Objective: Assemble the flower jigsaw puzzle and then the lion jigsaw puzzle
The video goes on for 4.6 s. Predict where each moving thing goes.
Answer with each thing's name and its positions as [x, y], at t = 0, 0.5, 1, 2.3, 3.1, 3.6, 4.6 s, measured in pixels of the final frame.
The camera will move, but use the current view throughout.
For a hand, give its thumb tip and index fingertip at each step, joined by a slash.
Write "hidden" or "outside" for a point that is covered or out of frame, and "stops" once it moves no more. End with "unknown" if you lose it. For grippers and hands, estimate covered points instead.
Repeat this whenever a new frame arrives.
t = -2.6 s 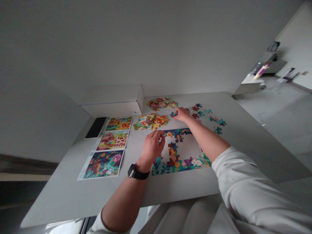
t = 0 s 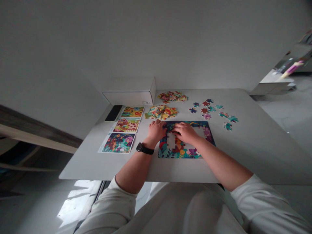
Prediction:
reddish-brown puzzle piece: [206, 103] [206, 103] [206, 103] [206, 103] [205, 102] [198, 103] [179, 131]
left hand: [165, 130]/[166, 125] [167, 131]/[169, 129] [173, 129]/[176, 128] [169, 128]/[173, 122] [169, 128]/[173, 121] [169, 125]/[172, 118] unknown
right hand: [174, 133]/[172, 133] [175, 133]/[172, 132] [205, 113]/[202, 109] [214, 115]/[210, 114] [204, 108]/[206, 106] [199, 103]/[202, 101] [184, 125]/[182, 126]

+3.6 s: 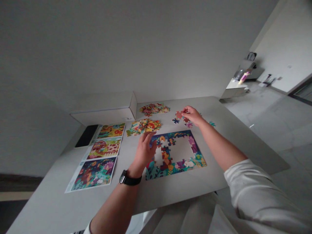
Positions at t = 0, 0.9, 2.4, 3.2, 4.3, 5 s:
reddish-brown puzzle piece: [179, 115] [165, 145] [160, 148] stops
right hand: [181, 115]/[182, 112] [169, 139]/[167, 140] [165, 152]/[161, 149] [161, 155]/[157, 154] [163, 156]/[159, 155] [196, 158]/[188, 142]

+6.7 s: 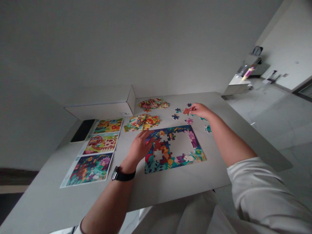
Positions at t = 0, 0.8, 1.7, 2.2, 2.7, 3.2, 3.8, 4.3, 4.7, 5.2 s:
reddish-brown puzzle piece: [187, 111] [162, 140] [160, 139] [160, 147] [159, 151] stops
left hand: [153, 138]/[154, 133] [159, 138]/[157, 139] [158, 141]/[154, 138] [159, 149]/[156, 147] [158, 155]/[156, 152] [155, 152]/[155, 151] [153, 152]/[153, 151] [155, 150]/[158, 149] [160, 145]/[159, 144] [161, 143]/[160, 142]
right hand: [187, 114]/[190, 111] [166, 142]/[167, 138] [164, 144]/[165, 141] [163, 147]/[162, 144] [163, 155]/[158, 150] [164, 153]/[160, 149] [163, 157]/[160, 157] [162, 157]/[159, 156] [201, 116]/[197, 116] [212, 123]/[210, 122]

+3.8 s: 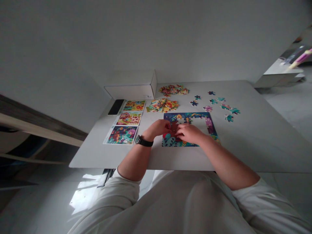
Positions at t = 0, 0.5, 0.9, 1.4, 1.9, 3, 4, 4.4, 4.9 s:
teal puzzle piece: [235, 111] [235, 111] [235, 111] [235, 111] [236, 110] [204, 116] [197, 122] [198, 124] [201, 130]
left hand: [170, 131]/[169, 130] [171, 129]/[174, 129] [176, 125]/[176, 125] [177, 123]/[177, 123] [178, 124]/[178, 124] [196, 115]/[193, 114] [194, 123]/[191, 124] [191, 125]/[190, 125] [190, 124]/[191, 122]
right hand: [178, 136]/[175, 137] [178, 136]/[174, 135] [223, 101]/[219, 101] [235, 112]/[233, 111] [235, 112]/[236, 110] [204, 113]/[203, 106] [197, 123]/[197, 119] [197, 125]/[197, 122] [199, 130]/[200, 127]

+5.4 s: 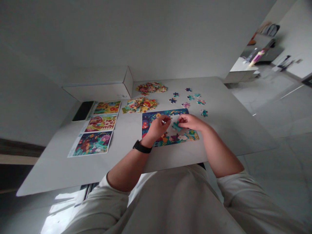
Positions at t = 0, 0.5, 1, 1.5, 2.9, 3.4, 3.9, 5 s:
teal patterned puzzle piece: [205, 113] [205, 113] [205, 113] hidden [174, 118] [174, 119] [175, 118] [170, 129]
left hand: [169, 122]/[170, 121] [172, 124]/[173, 122] [173, 125]/[174, 123] [172, 125]/[174, 122] [172, 121]/[171, 120] [172, 123]/[171, 123] [172, 123]/[170, 124] [168, 128]/[167, 129]
right hand: [177, 127]/[178, 124] [178, 125]/[179, 122] [178, 124]/[177, 122] [197, 110]/[195, 109] [177, 121]/[176, 116] [176, 122]/[175, 116] [178, 119]/[179, 116] [172, 129]/[171, 126]

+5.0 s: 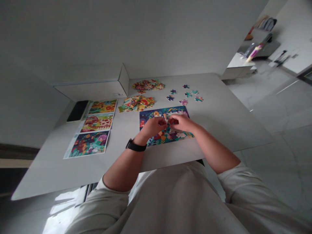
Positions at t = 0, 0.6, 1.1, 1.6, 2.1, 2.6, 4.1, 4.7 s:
left hand: [166, 126]/[165, 127] [166, 127]/[165, 127] [164, 128]/[164, 127] [164, 126]/[164, 124] [167, 132]/[166, 127] [166, 131]/[165, 124] [151, 118]/[154, 117] [150, 115]/[152, 114]
right hand: [170, 127]/[169, 124] [169, 127]/[168, 124] [170, 128]/[168, 125] [177, 119]/[174, 118] [178, 124]/[175, 120] [176, 124]/[172, 121] [191, 105]/[188, 102] [187, 104]/[188, 100]

